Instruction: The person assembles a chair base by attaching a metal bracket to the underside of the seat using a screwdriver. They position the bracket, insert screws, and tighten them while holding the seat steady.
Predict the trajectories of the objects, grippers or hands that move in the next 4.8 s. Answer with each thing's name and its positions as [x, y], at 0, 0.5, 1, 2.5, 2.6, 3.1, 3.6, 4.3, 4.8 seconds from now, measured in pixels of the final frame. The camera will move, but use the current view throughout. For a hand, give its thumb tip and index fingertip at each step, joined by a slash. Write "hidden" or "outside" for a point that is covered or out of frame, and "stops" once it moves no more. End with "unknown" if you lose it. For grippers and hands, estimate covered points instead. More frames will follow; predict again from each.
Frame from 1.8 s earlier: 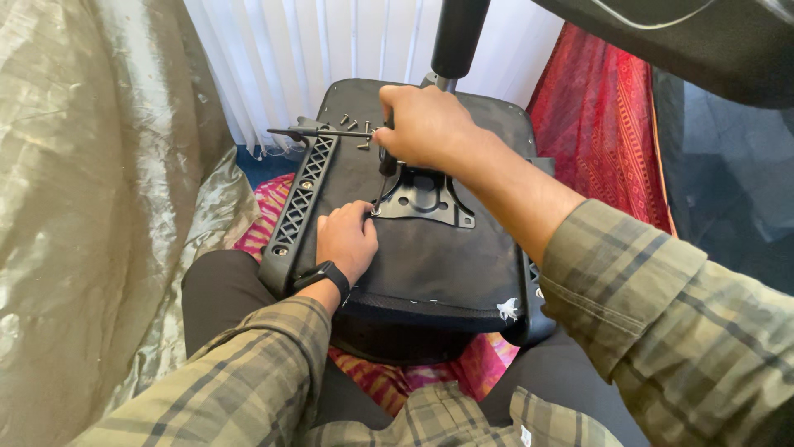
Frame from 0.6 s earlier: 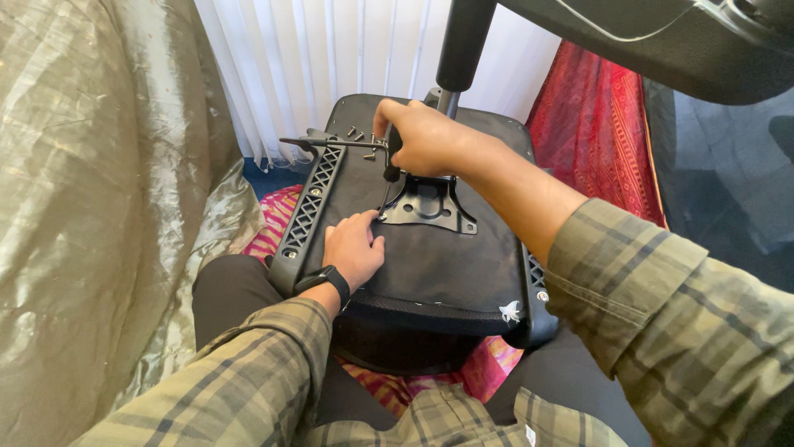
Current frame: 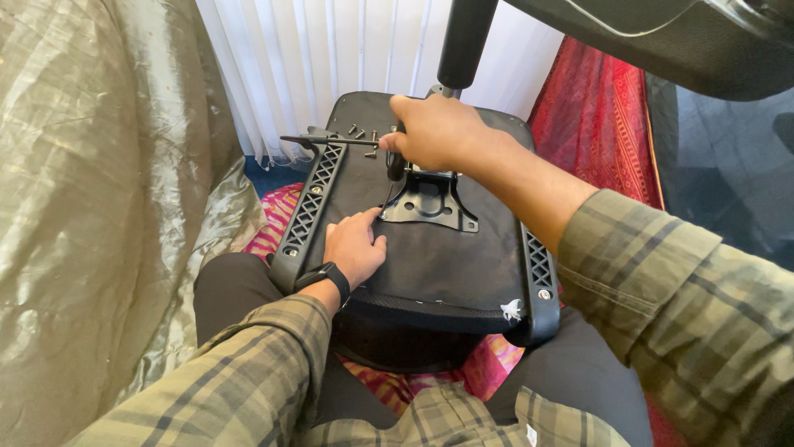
left hand: [383, 239]/[381, 213] [384, 238]/[381, 212] [384, 239]/[379, 211] [383, 217]/[384, 210] stops
right hand: [388, 148]/[409, 127] [392, 154]/[388, 132] [380, 140]/[409, 114] [387, 153]/[383, 131] [399, 155]/[385, 131] [397, 157]/[387, 132] [387, 151]/[391, 127] [372, 139]/[394, 122] [382, 145]/[391, 131]

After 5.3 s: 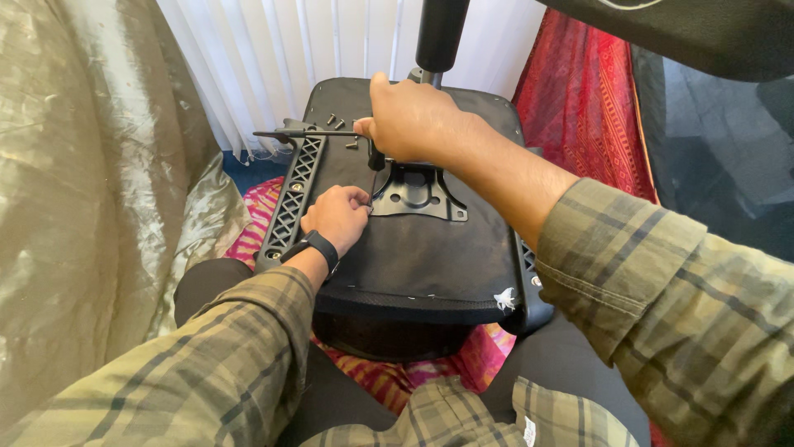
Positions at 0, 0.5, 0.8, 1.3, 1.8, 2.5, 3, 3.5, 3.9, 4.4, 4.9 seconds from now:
black-handled screwdriver: [376, 158] [375, 158] [382, 157] [374, 151] [376, 158] [370, 178] [372, 163] [390, 160] [376, 161] stops
right hand: [361, 128]/[388, 102] [353, 129]/[386, 106] [362, 128]/[399, 114] [386, 134]/[371, 110] [385, 137]/[372, 124] [356, 147]/[357, 125] [354, 127]/[382, 105] [375, 125]/[411, 113] [353, 136]/[369, 113] [374, 133]/[385, 113] [358, 128]/[392, 106]

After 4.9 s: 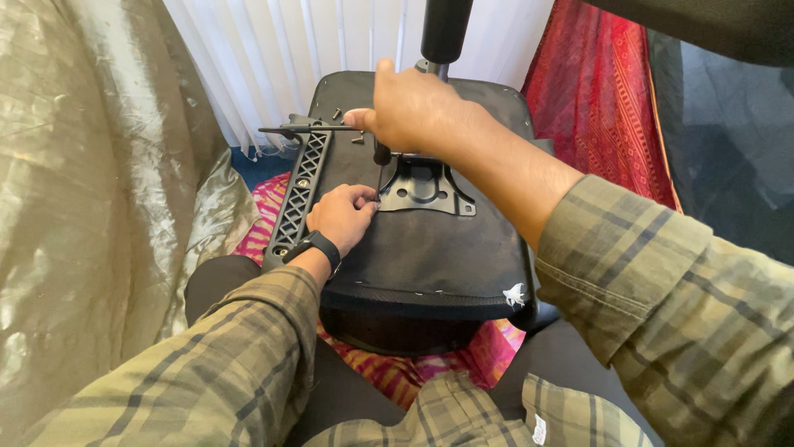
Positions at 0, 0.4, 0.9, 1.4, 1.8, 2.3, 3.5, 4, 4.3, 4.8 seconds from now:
right hand: [360, 122]/[394, 99] [371, 131]/[385, 93] [366, 133]/[379, 98] [357, 130]/[382, 93] [355, 132]/[380, 90] [361, 126]/[387, 104] [374, 140]/[366, 115] [360, 126]/[386, 98] [362, 127]/[371, 97] [363, 131]/[389, 119]

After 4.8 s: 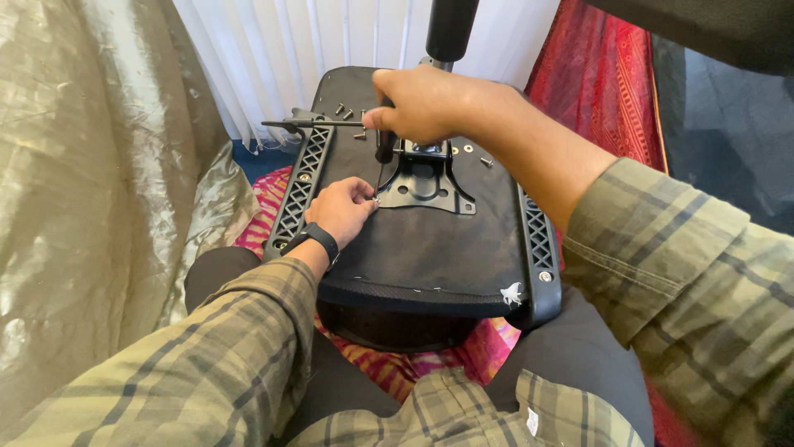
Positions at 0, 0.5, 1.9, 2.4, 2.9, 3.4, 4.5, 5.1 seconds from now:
black-handled screwdriver: [385, 149] [381, 150] [387, 148] [382, 151] [389, 153] [379, 156] [401, 150] [391, 167]
right hand: [369, 125]/[395, 114] [372, 139]/[361, 114] [372, 129]/[394, 96] [386, 144]/[369, 124] [376, 131]/[402, 105] [374, 153]/[365, 122] [400, 122]/[414, 111] [382, 145]/[398, 112]

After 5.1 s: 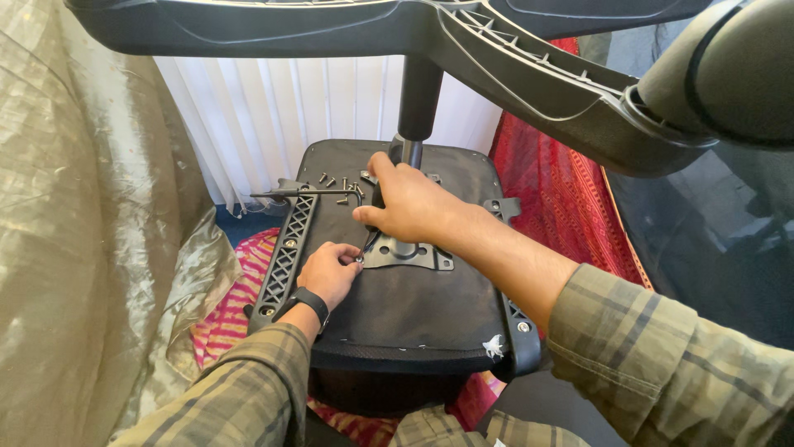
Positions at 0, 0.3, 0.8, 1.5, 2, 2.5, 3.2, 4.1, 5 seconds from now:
right hand: [363, 211]/[376, 180] [368, 214]/[355, 187] [361, 203]/[374, 182] [357, 194]/[373, 184] [361, 208]/[341, 170] [347, 202]/[367, 165] [353, 198]/[368, 177] [369, 207]/[377, 178] [349, 212]/[348, 201]

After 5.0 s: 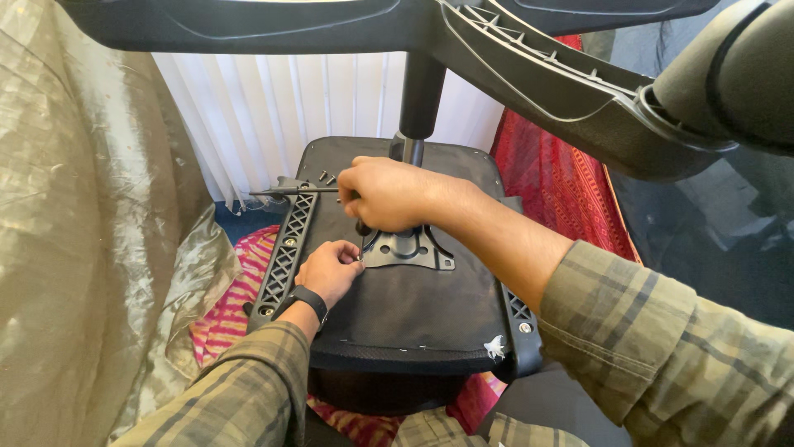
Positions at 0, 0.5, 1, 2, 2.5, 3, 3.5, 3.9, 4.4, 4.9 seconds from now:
right hand: [349, 211]/[349, 199] [366, 203]/[363, 185] [358, 195]/[385, 197] [359, 211]/[350, 177] [366, 189]/[362, 156] [359, 200]/[349, 186] [367, 200]/[368, 175] [365, 199]/[364, 174] [354, 198]/[365, 189] [366, 209]/[361, 191]

